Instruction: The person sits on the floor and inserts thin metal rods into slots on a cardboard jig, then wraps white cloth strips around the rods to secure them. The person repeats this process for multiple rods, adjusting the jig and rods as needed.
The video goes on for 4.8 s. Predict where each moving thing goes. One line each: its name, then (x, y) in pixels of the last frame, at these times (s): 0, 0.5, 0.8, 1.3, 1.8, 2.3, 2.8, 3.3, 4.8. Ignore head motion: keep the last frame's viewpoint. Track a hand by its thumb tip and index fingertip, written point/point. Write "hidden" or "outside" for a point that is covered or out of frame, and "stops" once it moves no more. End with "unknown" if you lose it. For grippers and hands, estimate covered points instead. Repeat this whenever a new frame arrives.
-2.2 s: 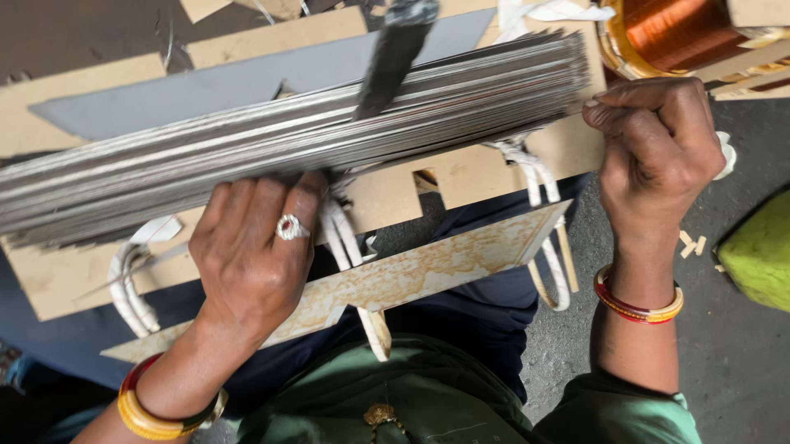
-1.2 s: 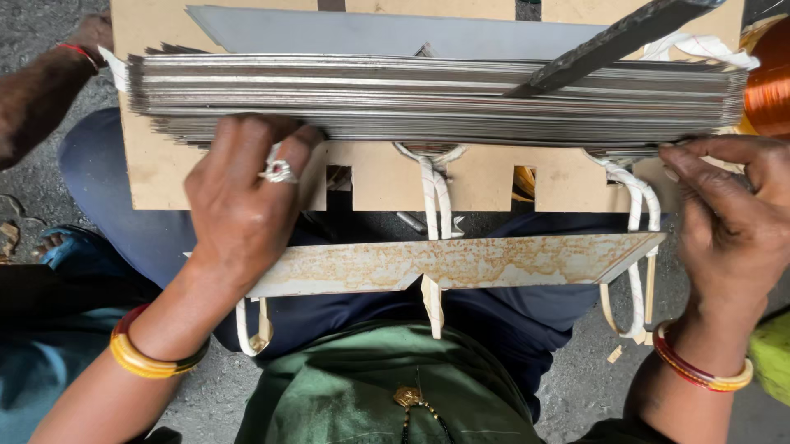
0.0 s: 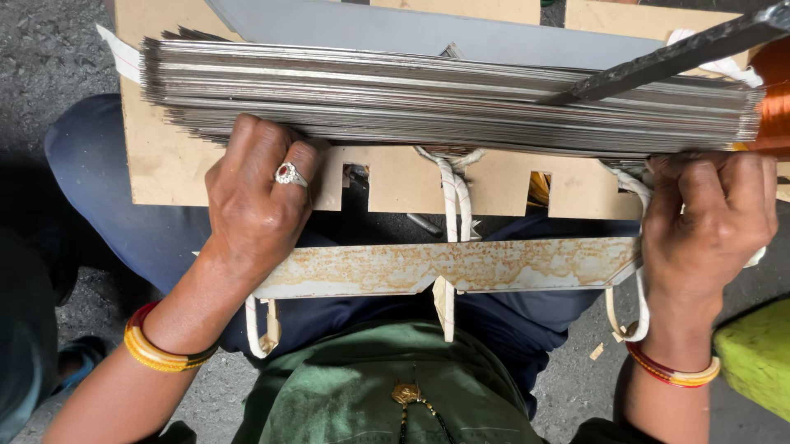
thin steel lamination strip: (442, 265) (442, 265) (441, 259) (439, 257) (445, 263) (460, 274) (438, 248) (421, 172) (435, 170)
left hand: (297, 164)/(308, 148) (374, 236)/(373, 197) (422, 292)/(405, 236) (419, 298)/(407, 227) (422, 296)/(411, 236) (430, 300)/(426, 265) (244, 241)/(233, 227) (174, 151)/(178, 122) (220, 164)/(200, 147)
right hand: (673, 194)/(670, 191) (589, 211)/(612, 197) (449, 283)/(478, 234) (453, 284)/(481, 235) (460, 278)/(477, 233) (471, 291)/(504, 263) (511, 278)/(502, 253) (503, 201)/(498, 194) (558, 223)/(552, 225)

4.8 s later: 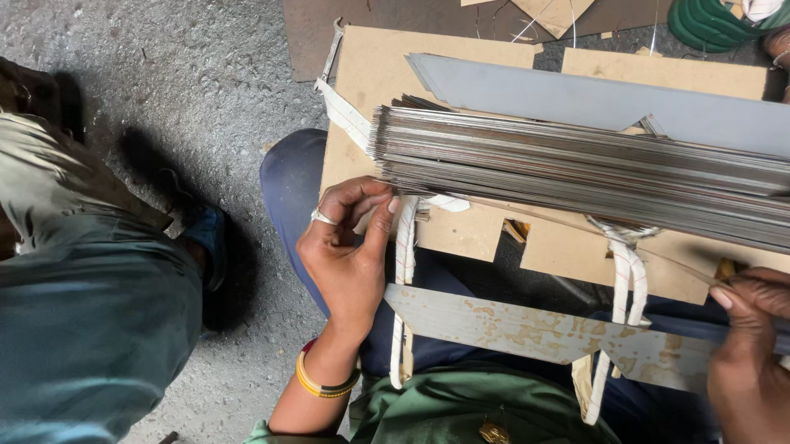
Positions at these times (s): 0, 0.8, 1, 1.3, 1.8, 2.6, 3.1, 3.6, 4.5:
thin steel lamination strip: (590, 232) (581, 237) (582, 239) (581, 239) (583, 242) (595, 237) (594, 242) (594, 244) (633, 224)
left hand: (393, 203)/(382, 187) (388, 204)/(379, 190) (388, 202)/(381, 190) (387, 202)/(381, 189) (402, 209)/(385, 199) (404, 207)/(387, 191) (402, 191)/(384, 194) (389, 204)/(382, 198) (405, 207)/(397, 193)
right hand: (731, 313)/(720, 312) (705, 312)/(704, 312) (702, 313)/(701, 315) (700, 313)/(699, 315) (704, 319)/(705, 321) (720, 312)/(711, 311) (716, 316)/(714, 319) (694, 307)/(691, 309) (716, 269)/(710, 268)

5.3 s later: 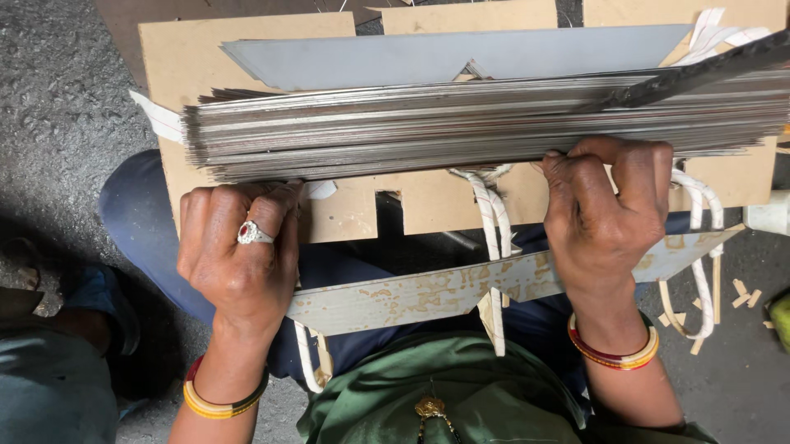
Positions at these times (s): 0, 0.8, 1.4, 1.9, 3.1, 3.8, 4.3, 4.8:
thin steel lamination strip: (491, 279) (491, 279) (491, 272) (484, 268) (480, 266) (503, 186) (508, 192) (514, 192)
left hand: (296, 196)/(289, 195) (309, 192)/(299, 202) (474, 317)/(473, 255) (471, 305)/(463, 253) (437, 289)/(457, 269) (468, 198)/(520, 174) (470, 208)/(522, 182) (499, 209)/(530, 190)
right hand: (547, 157)/(562, 179) (577, 165)/(568, 175) (525, 288)/(543, 237) (508, 299)/(524, 251) (568, 274)/(566, 249) (767, 131)/(759, 150) (788, 149)/(777, 149) outside/(789, 151)

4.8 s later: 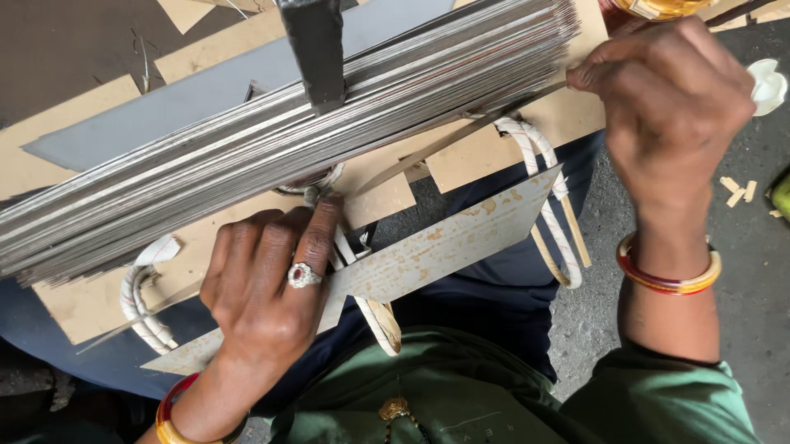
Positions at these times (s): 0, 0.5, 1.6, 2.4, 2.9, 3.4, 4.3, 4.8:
long dark metal blade tool: (315, 49) (315, 49) (315, 49) (315, 49) (315, 49) (315, 49) (315, 49) (402, 181)
thin steel lamination strip: (346, 195) (327, 191) (336, 190) (343, 178) (349, 176) (287, 186) (292, 183) (277, 187)
left hand: (318, 222)/(323, 199) (274, 247)/(282, 206) (297, 225)/(303, 186) (301, 211)/(307, 177) (314, 203)/(323, 174) (278, 207)/(261, 184) (273, 198)/(265, 182) (281, 197)/(270, 188)
right hand: (598, 72)/(586, 68) (581, 79)/(580, 64) (578, 106)/(571, 78) (560, 77)/(575, 86) (559, 67)/(585, 67) unknown

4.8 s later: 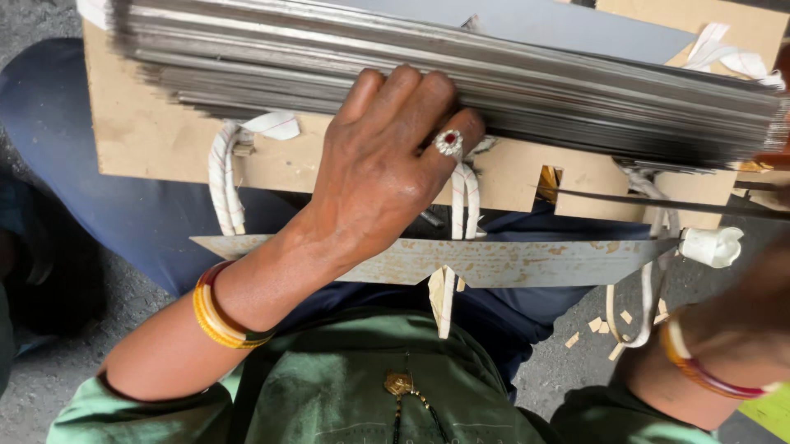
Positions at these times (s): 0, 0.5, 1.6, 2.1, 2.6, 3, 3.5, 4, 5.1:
long dark metal blade tool: (691, 205) (637, 221) (752, 56) (716, 66) stops
thin steel lamination strip: (444, 258) (444, 258) (444, 258) (444, 258) (444, 258) (444, 258) (444, 258) (447, 249) (431, 126)
left hand: (453, 143)/(462, 131) (453, 139)/(470, 123) (380, 132)/(388, 120) (258, 128)/(285, 115) (257, 138)/(280, 122) (244, 139)/(269, 125) (280, 124)/(279, 127) (388, 278)/(385, 222) (130, 110)/(117, 104)
right hand: (711, 177)/(707, 165) (610, 215)/(621, 199) (695, 76)/(716, 54) (679, 190)/(662, 166) (659, 192)/(645, 172) (660, 197)/(636, 174) (658, 185)/(642, 182) (487, 265)/(517, 220) (537, 187)/(552, 175)

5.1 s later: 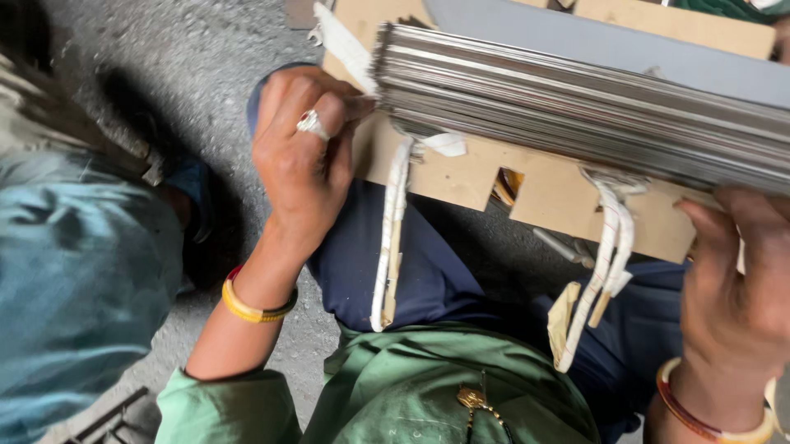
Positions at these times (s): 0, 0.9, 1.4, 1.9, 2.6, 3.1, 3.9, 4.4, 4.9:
thin steel lamination strip: (599, 162) (627, 174) (627, 174) (627, 171) hidden hidden hidden hidden hidden
bundle of grey steel lamination strips: (623, 44) (623, 44) (623, 44) (623, 44) (646, 46) (648, 44) (668, 42) outside (548, 266)
left hand: (351, 118)/(353, 112) (452, 130)/(447, 133) (460, 150)/(467, 138) (463, 142)/(466, 151) (538, 65)/outside (562, 49)/(598, 18) (580, 65)/(627, 2) outside (448, 278)/(481, 229)
right hand: (694, 239)/(717, 230) (693, 183)/(694, 212) (693, 195)/(694, 203) (695, 193)/(693, 203) (773, 122)/(787, 13) outside/(749, 45) outside/(787, 22) unknown

